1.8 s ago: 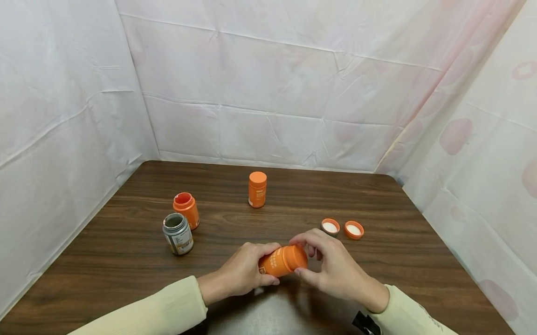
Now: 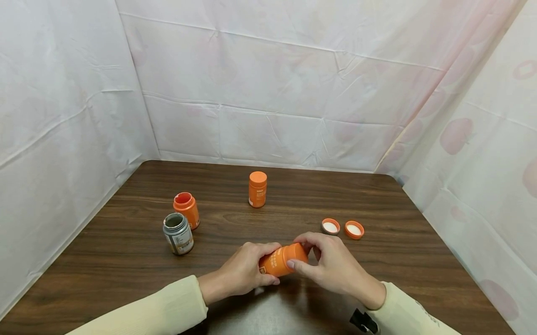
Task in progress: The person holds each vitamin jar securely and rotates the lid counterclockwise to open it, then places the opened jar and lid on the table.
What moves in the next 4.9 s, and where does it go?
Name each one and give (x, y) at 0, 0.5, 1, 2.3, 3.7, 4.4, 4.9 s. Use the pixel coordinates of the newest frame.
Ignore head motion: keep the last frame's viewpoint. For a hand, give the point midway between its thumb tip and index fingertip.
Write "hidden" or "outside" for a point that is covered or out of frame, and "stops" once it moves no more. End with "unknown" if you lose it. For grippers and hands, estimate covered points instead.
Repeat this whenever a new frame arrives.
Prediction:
orange vitamin jar: (273, 263) (274, 262) (274, 256) (271, 255) (266, 244) (261, 239) (260, 238)
orange jar lid: (296, 255) (301, 253) (305, 248) (317, 244) (348, 237) (358, 244) (359, 247)
left hand: (282, 274) (282, 272) (280, 266) (277, 263) (270, 250) (265, 244) (264, 243)
right hand: (289, 257) (293, 257) (298, 253) (314, 249) (350, 240) (359, 245) (362, 251)

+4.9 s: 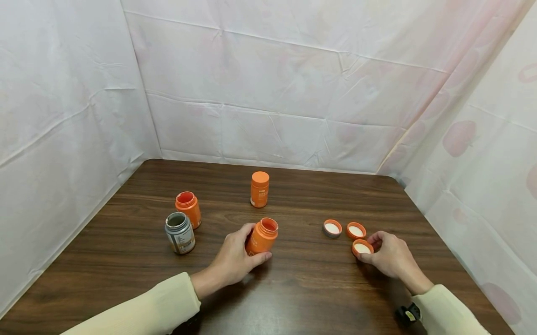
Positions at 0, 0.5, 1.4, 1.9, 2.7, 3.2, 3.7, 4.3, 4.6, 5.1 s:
orange vitamin jar: (262, 238) (257, 231) (241, 212) (233, 205) (227, 200) (224, 201) stops
left hand: (266, 243) (260, 237) (242, 213) (233, 206) (225, 203) (222, 205) (222, 200) (227, 188) (240, 183) (261, 188)
right hand: (364, 253) (365, 247) (332, 247) (315, 258) (312, 266) unknown

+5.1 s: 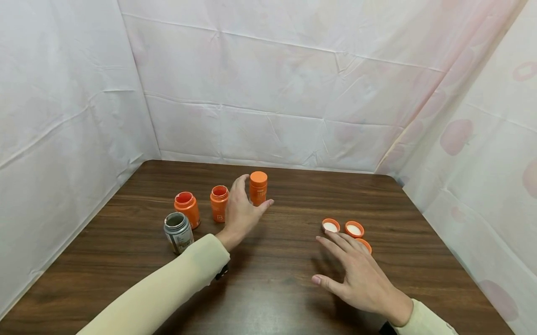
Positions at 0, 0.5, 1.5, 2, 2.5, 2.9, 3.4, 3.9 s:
orange vitamin jar: (258, 194) (258, 194) (259, 192) (260, 192) (260, 196) (260, 198) (261, 207) (261, 215)
orange jar lid: (258, 178) (258, 178) (258, 178) (258, 179) (260, 181) (260, 185) (264, 192) (265, 199)
left hand: (259, 188) (256, 185) (257, 183) (259, 186) (259, 187) (261, 191) (264, 199) (266, 207)

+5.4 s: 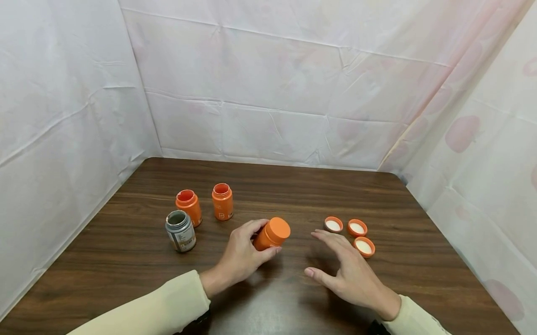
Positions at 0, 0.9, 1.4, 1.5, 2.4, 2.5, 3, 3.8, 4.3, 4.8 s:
orange vitamin jar: (267, 239) (274, 246) (279, 249) (280, 250) stops
orange jar lid: (279, 230) (288, 238) (294, 243) (295, 244) (298, 248) stops
left hand: (276, 238) (283, 247) (290, 251) (291, 251) (294, 256) stops
right hand: (308, 254) (306, 253) (302, 251) (301, 251) (296, 250) stops

